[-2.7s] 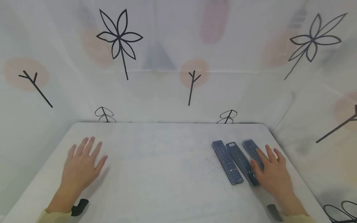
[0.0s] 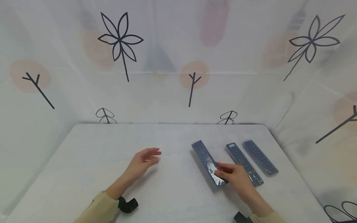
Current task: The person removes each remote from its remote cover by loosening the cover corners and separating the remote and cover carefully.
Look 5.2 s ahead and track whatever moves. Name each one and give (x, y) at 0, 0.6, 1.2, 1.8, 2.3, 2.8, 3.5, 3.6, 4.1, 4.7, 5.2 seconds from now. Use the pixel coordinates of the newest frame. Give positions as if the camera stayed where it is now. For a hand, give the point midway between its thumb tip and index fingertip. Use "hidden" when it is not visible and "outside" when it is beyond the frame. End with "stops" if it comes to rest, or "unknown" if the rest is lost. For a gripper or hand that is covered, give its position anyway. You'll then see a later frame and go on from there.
black remote control: (209, 164) (196, 167) (190, 169) (186, 170) (182, 173) (181, 171) (177, 167) (177, 167) (177, 166) (178, 163) (179, 163)
translucent silicone remote cover: (209, 164) (196, 167) (190, 169) (186, 170) (182, 173) (181, 171) (177, 167) (177, 167) (177, 166) (178, 164) (179, 164)
left hand: (163, 156) (175, 153) (176, 152) (175, 149) (178, 150) (176, 148) (174, 149) (175, 149) (179, 150) (182, 154) (185, 151)
right hand: (220, 168) (208, 172) (201, 174) (197, 176) (192, 179) (190, 177) (194, 164) (195, 161) (192, 153) (185, 152) (188, 151)

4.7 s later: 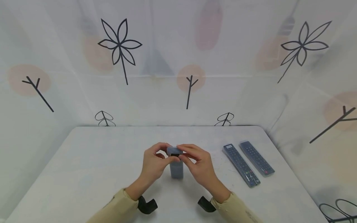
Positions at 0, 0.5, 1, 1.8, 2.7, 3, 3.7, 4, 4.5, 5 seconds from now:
right hand: (183, 152) (186, 151) (186, 151) (188, 148) (189, 147) (190, 146) (189, 144) (188, 145) (190, 145) (187, 150)

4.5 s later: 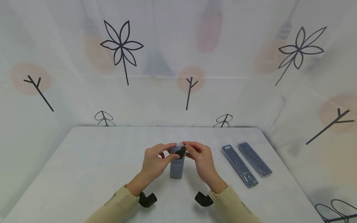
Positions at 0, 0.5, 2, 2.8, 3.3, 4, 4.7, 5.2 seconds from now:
left hand: (182, 152) (183, 152) (179, 147) (178, 144) (176, 147) stops
right hand: (189, 145) (187, 149) (186, 153) (186, 154) (187, 151) stops

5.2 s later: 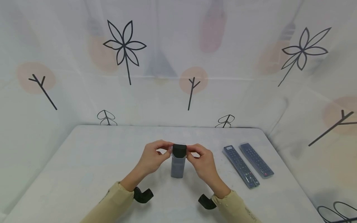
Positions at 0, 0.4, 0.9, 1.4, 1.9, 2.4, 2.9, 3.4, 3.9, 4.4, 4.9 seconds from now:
translucent silicone remote cover: (178, 164) (178, 165) (178, 166) (178, 166) (178, 167) (178, 168) (177, 169) stops
left hand: (177, 149) (177, 149) (176, 151) (177, 153) (177, 155) (176, 157) (176, 159) (176, 162) (175, 164) (176, 166) (175, 169)
right hand: (189, 151) (190, 151) (189, 152) (189, 153) (190, 154) (189, 157) (189, 160) (189, 161) (189, 162) (189, 164) (188, 167)

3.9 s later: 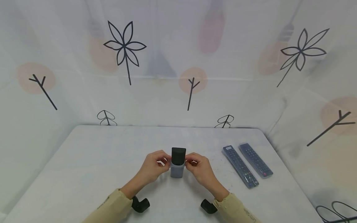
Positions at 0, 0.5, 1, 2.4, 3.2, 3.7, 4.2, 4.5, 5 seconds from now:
left hand: (175, 164) (176, 166) (175, 169) (175, 172) (175, 170) (175, 170) (176, 170) (176, 170) (173, 164)
right hand: (188, 162) (188, 164) (188, 167) (187, 171) (193, 159) (193, 152) (188, 149) (188, 150) (193, 149)

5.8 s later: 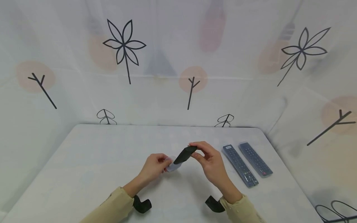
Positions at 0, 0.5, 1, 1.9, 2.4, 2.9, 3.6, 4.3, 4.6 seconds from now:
black remote control: (182, 158) (184, 155) (184, 154) (187, 158) (187, 158) (188, 163) stops
translucent silicone remote cover: (173, 165) (170, 160) (169, 157) (170, 156) (169, 156) (172, 159) (171, 163) (168, 162) (167, 162)
left hand: (176, 162) (172, 158) (169, 155) (168, 153) (164, 151) (170, 157) (174, 162) (170, 160) (168, 161)
right hand: (195, 150) (198, 146) (201, 146) (203, 157) (203, 158) (200, 161) (195, 164) stops

